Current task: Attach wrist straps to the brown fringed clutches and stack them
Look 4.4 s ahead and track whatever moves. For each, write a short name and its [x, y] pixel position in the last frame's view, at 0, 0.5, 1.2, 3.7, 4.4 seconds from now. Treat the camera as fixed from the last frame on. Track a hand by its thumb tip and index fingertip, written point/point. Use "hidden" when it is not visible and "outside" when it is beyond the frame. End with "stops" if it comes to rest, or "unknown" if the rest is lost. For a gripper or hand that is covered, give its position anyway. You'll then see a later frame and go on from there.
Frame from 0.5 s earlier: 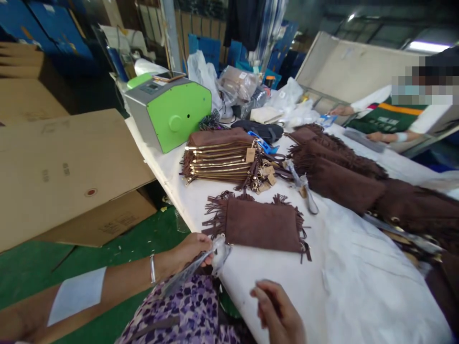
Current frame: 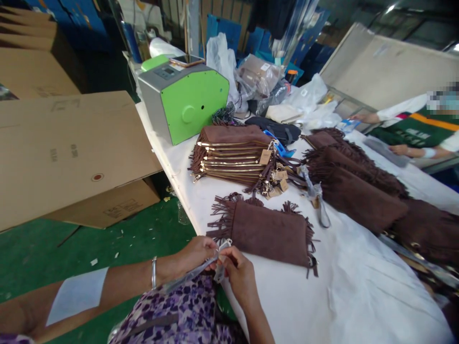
plastic-wrapped wrist strap: [195, 271] [197, 274] [195, 276] [217, 257] [193, 284]
right hand: [225, 258]/[220, 261] [228, 260]/[222, 264] [227, 259]/[221, 263] [219, 265]/[213, 273] [242, 259]/[239, 239]

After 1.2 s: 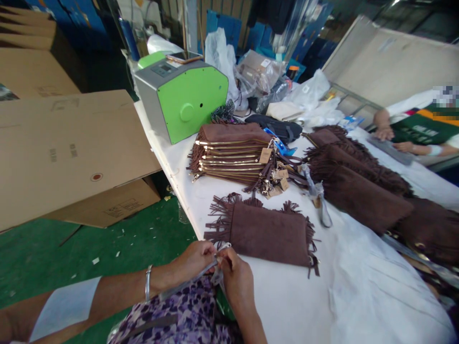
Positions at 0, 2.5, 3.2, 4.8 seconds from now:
brown fringed clutch: [268, 234] [268, 234] [268, 234] [265, 220]
plastic-wrapped wrist strap: [192, 277] [215, 258] [190, 286] [204, 264]
left hand: [219, 257]/[217, 262] [218, 254]/[216, 261] [223, 260]/[220, 264] [241, 233]/[230, 236]
right hand: [225, 260]/[219, 264] [217, 266]/[211, 274] [241, 260]/[238, 240] [280, 227]/[281, 239]

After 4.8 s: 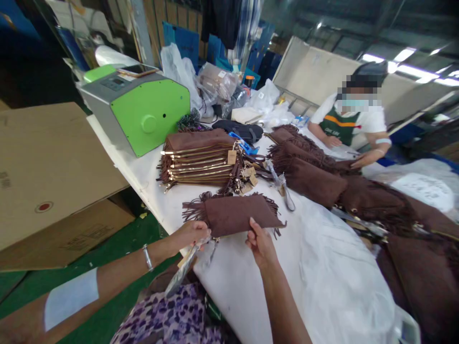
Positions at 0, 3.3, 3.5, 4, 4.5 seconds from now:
brown fringed clutch: [238, 214] hidden [198, 139] stops
brown fringed clutch: hidden outside [380, 299] [249, 234] [244, 212]
left hand: [216, 230]/[207, 236] [390, 271]/[374, 280] [395, 249]/[401, 272] [253, 218]/[256, 213] [196, 254]/[208, 277]

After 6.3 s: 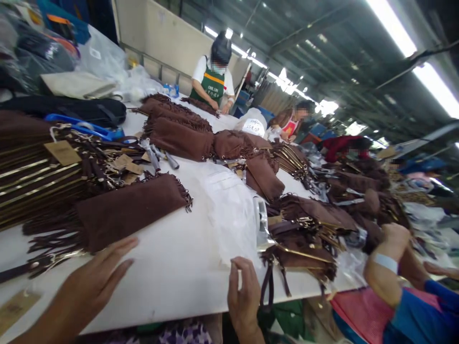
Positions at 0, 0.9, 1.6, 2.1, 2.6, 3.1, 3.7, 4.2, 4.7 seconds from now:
brown fringed clutch: [129, 210] [129, 210] [129, 210] [129, 210] [129, 210] [129, 210] [118, 221] [111, 224] [115, 222]
small clear plastic sleeve: hidden hidden hidden [253, 252] [198, 280] outside outside outside outside
left hand: [145, 260]/[157, 239] [229, 232]/[226, 237] [220, 235]/[221, 235] [233, 254]/[239, 241] [198, 287]/[193, 281] outside outside outside outside
right hand: [233, 267]/[228, 260] [261, 250]/[256, 245] [248, 249]/[244, 243] [255, 254]/[250, 252] [203, 270]/[205, 274] [85, 310]/[102, 320] [45, 311]/[73, 301] [25, 328]/[55, 319] [31, 318]/[69, 312]

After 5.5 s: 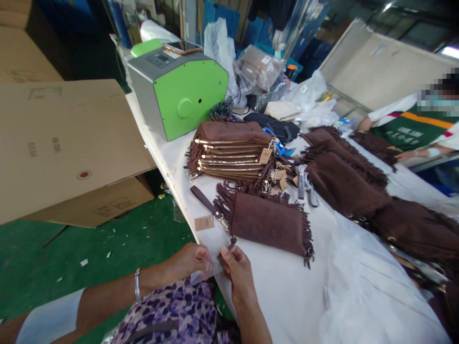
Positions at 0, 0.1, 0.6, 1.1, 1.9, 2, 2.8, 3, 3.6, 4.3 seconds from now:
brown fringed clutch: [268, 223] [268, 223] [268, 223] [268, 223] [265, 225] [266, 225] [249, 237] stops
small clear plastic sleeve: [206, 271] [206, 271] [207, 270] [208, 270] [210, 277] [215, 274] [199, 284] [201, 282] [204, 281] [206, 279]
right hand: [224, 247]/[230, 258] [224, 247]/[230, 258] [225, 247]/[230, 260] [225, 249]/[231, 261] [226, 253]/[227, 265] [233, 248]/[230, 262] [212, 263]/[208, 275] [210, 276]/[207, 284] [217, 269]/[213, 278] [220, 267]/[217, 274]

